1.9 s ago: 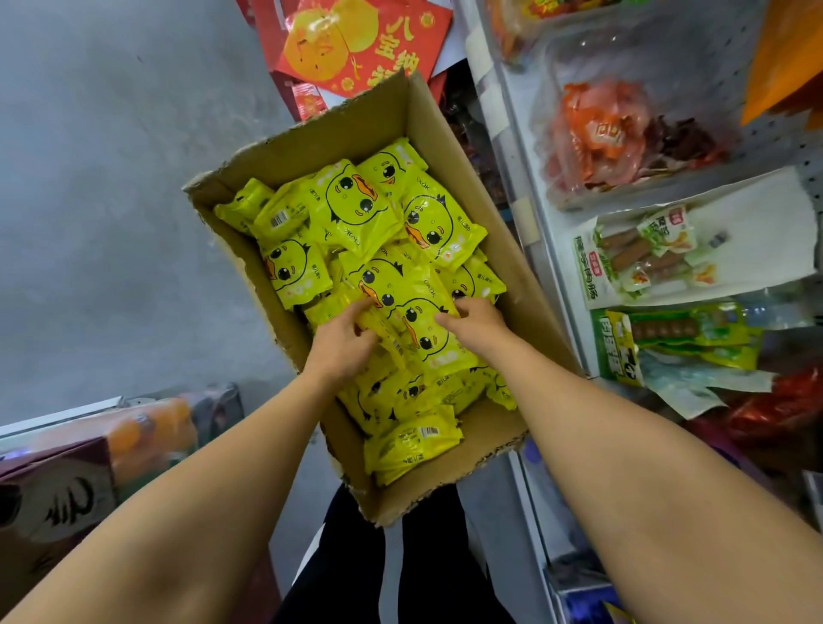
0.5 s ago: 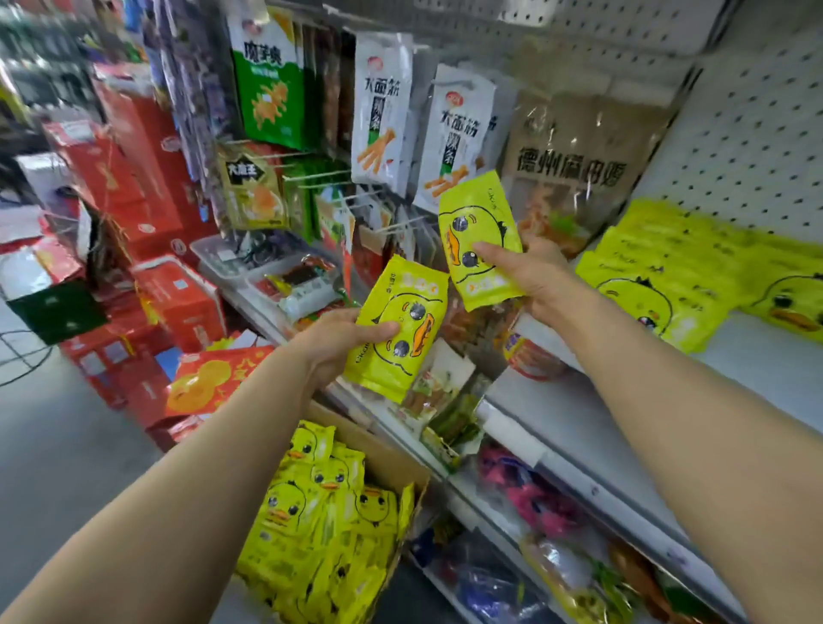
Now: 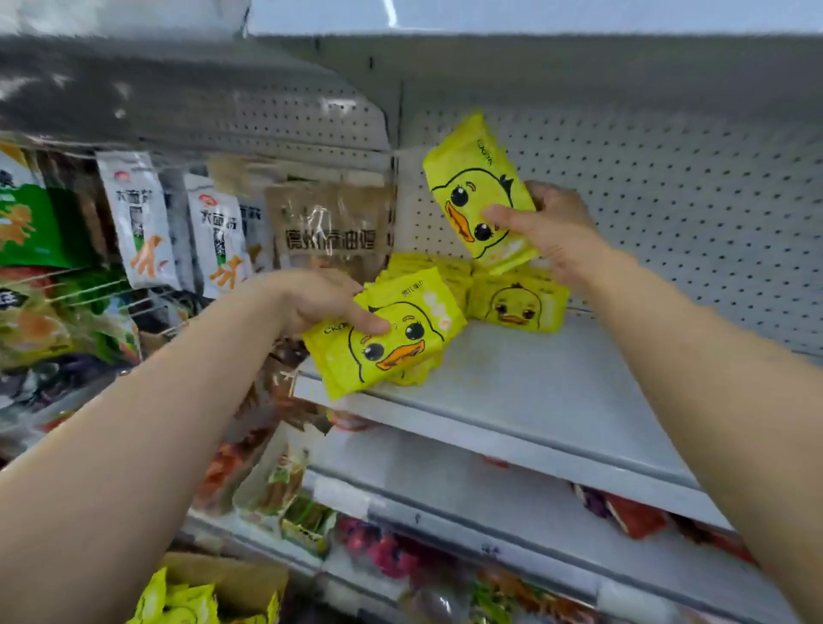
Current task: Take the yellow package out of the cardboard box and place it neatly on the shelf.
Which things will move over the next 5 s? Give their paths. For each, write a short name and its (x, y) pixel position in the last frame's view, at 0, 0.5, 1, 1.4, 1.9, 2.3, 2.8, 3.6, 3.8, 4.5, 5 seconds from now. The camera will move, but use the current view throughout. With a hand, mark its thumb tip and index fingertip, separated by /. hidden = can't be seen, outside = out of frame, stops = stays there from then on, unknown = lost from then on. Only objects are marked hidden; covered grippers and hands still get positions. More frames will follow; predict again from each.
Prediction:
yellow duck packet: (386, 335) (512, 339) (507, 320) (515, 314) (517, 314) (519, 317) hidden hidden hidden hidden hidden
yellow duck packet: (478, 196) (614, 249) (618, 257) (609, 263) (588, 270) (542, 292) (513, 327) stops
left hand: (381, 332)/(387, 321) (529, 335)/(508, 298) (515, 320)/(512, 292) (518, 312)/(513, 278) (521, 306)/(516, 273) (532, 279)/(523, 258) (504, 322)/(488, 293) (479, 304)/(482, 257) (430, 313)/(433, 255) (91, 473)/(59, 407) (31, 545)/(8, 512)
right hand: (482, 220)/(493, 202) (624, 257)/(637, 240) (624, 261)/(636, 247) (617, 268)/(630, 251) (593, 275)/(604, 257) (545, 293)/(553, 274) (519, 320)/(533, 295) (522, 297)/(531, 267) (487, 294)/(491, 257) (128, 462)/(137, 400) (56, 515)/(55, 479)

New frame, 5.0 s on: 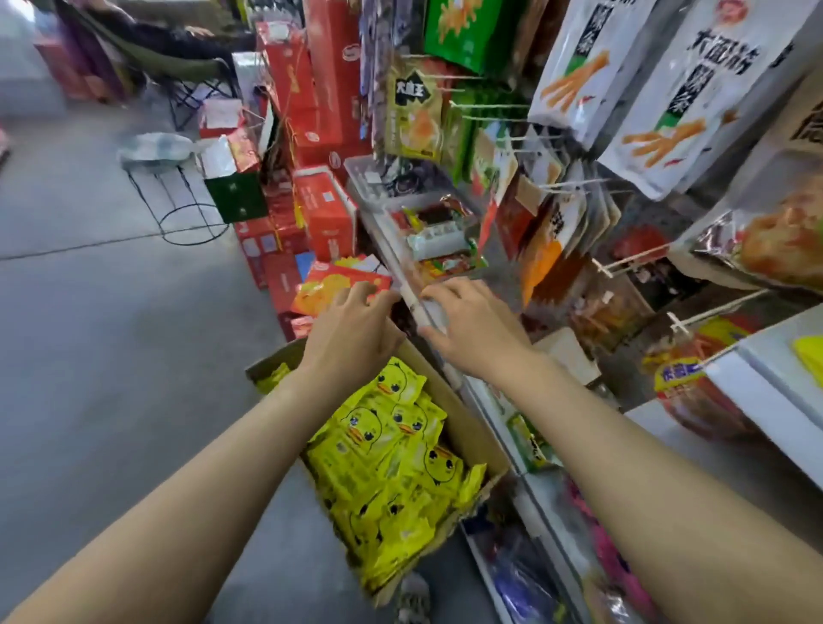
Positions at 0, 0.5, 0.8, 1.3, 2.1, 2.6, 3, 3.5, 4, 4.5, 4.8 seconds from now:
yellow duck packet: hidden hidden (352, 475) (358, 484) (378, 466) (491, 418) (638, 446) outside outside outside outside
yellow duck packet: hidden (428, 458) (428, 458) (421, 466) (436, 421) (602, 397) outside hidden hidden hidden hidden
left hand: (398, 335)/(392, 297) (372, 429)/(358, 408) (356, 473)/(341, 439) (359, 482)/(334, 451) (379, 450)/(363, 438) (453, 434)/(466, 435) (701, 441)/(591, 395) outside outside outside outside
right hand: (420, 324)/(426, 291) (407, 423)/(414, 410) (426, 469)/(433, 443) (422, 462)/(432, 454) (438, 418)/(443, 418) (594, 404)/(608, 393) outside unknown

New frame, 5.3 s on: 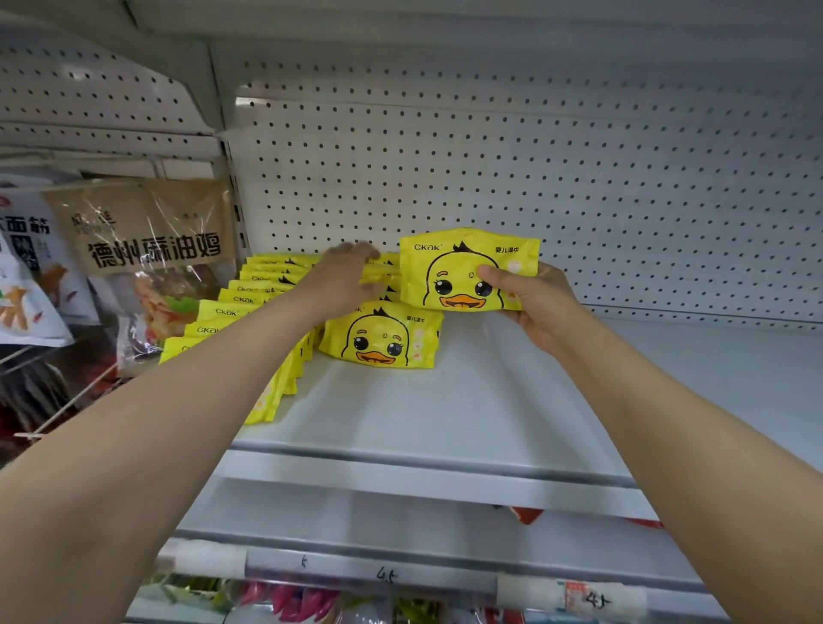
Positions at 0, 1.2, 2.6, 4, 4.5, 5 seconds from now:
yellow duck packet: (468, 272) (371, 351) (352, 378) stops
left hand: (385, 289)/(375, 255) (364, 337)/(363, 301) outside outside outside outside
right hand: (478, 274)/(484, 260) (403, 337)/(405, 311) outside outside outside outside

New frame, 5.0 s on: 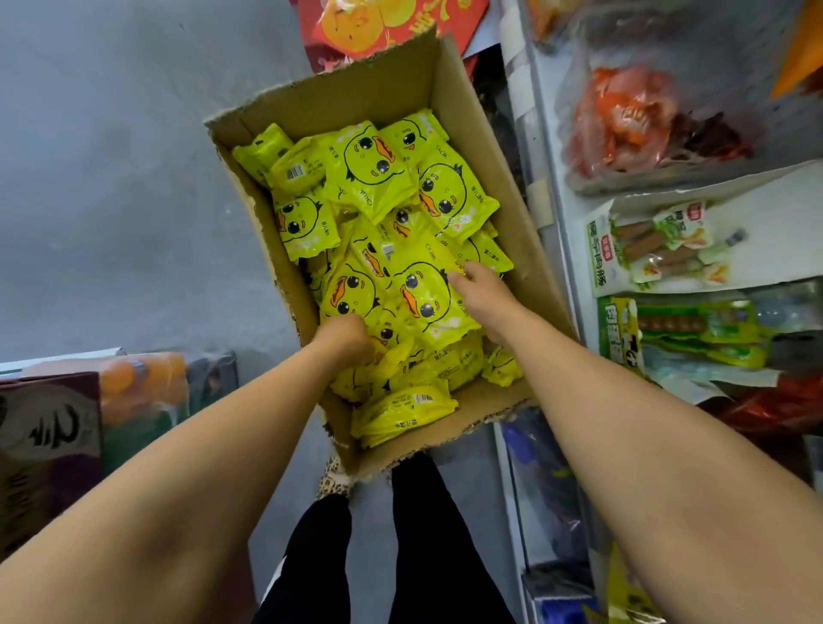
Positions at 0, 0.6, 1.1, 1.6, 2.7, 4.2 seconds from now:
yellow duck packet: (382, 354) (447, 346) hidden hidden hidden hidden
yellow duck packet: (431, 293) (607, 280) hidden hidden hidden hidden
left hand: (360, 351)/(357, 347) (419, 343)/(435, 324) unknown
right hand: (449, 270)/(452, 271) (618, 274)/(613, 274) unknown

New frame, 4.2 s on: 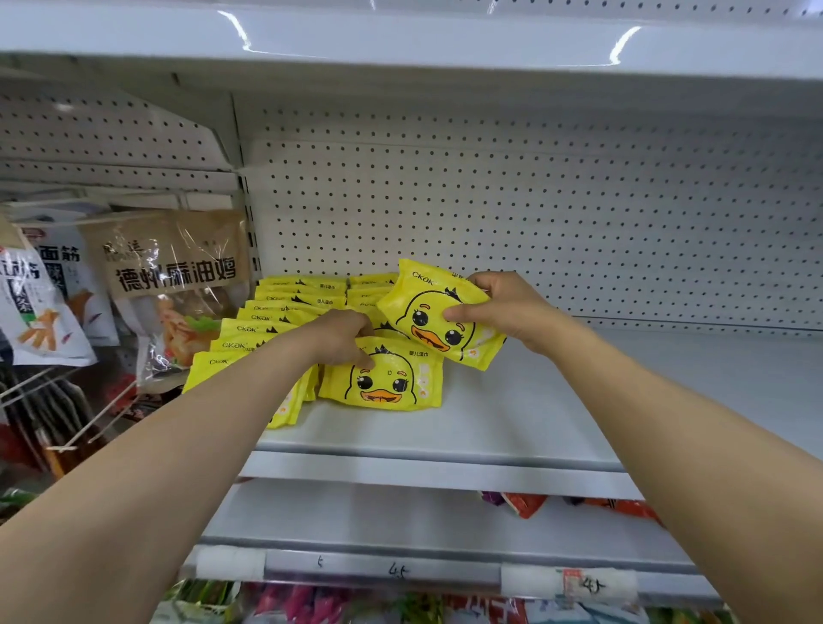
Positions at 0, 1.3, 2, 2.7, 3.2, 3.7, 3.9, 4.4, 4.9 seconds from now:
yellow duck packet: (441, 315) (377, 395) stops
left hand: (376, 362)/(371, 330) (361, 395)/(359, 346) (358, 394)/(345, 341) outside outside outside outside outside outside
right hand: (445, 317)/(451, 302) (373, 389)/(388, 351) (375, 388)/(386, 342) (49, 421)/(54, 347) outside outside outside outside outside

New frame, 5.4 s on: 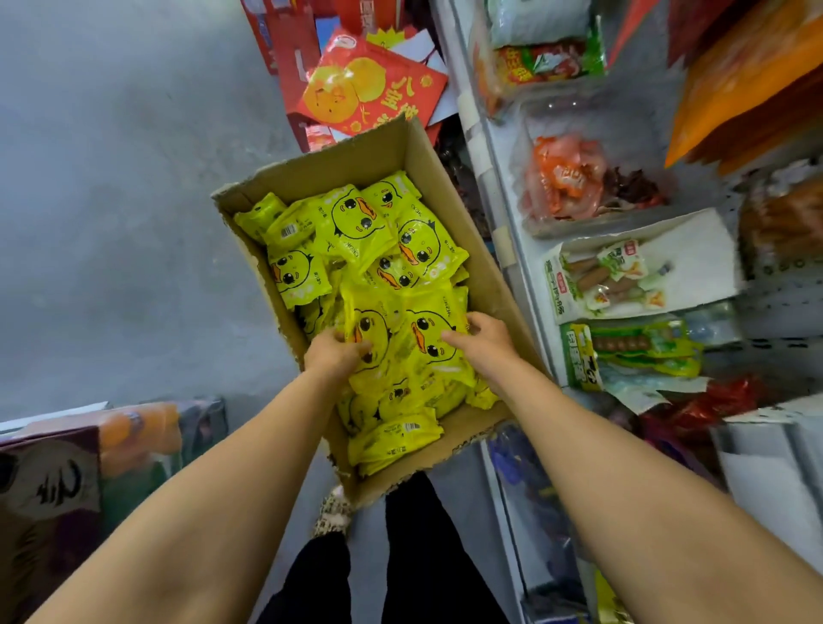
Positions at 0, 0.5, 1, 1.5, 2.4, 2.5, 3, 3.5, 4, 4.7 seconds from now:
yellow duck packet: (370, 335) (518, 326) hidden hidden hidden hidden hidden hidden hidden hidden
yellow duck packet: (435, 332) (795, 337) hidden hidden hidden hidden hidden hidden hidden hidden
left hand: (371, 340)/(343, 339) (504, 362)/(506, 352) unknown
right hand: (438, 332)/(456, 318) outside/(806, 332) unknown

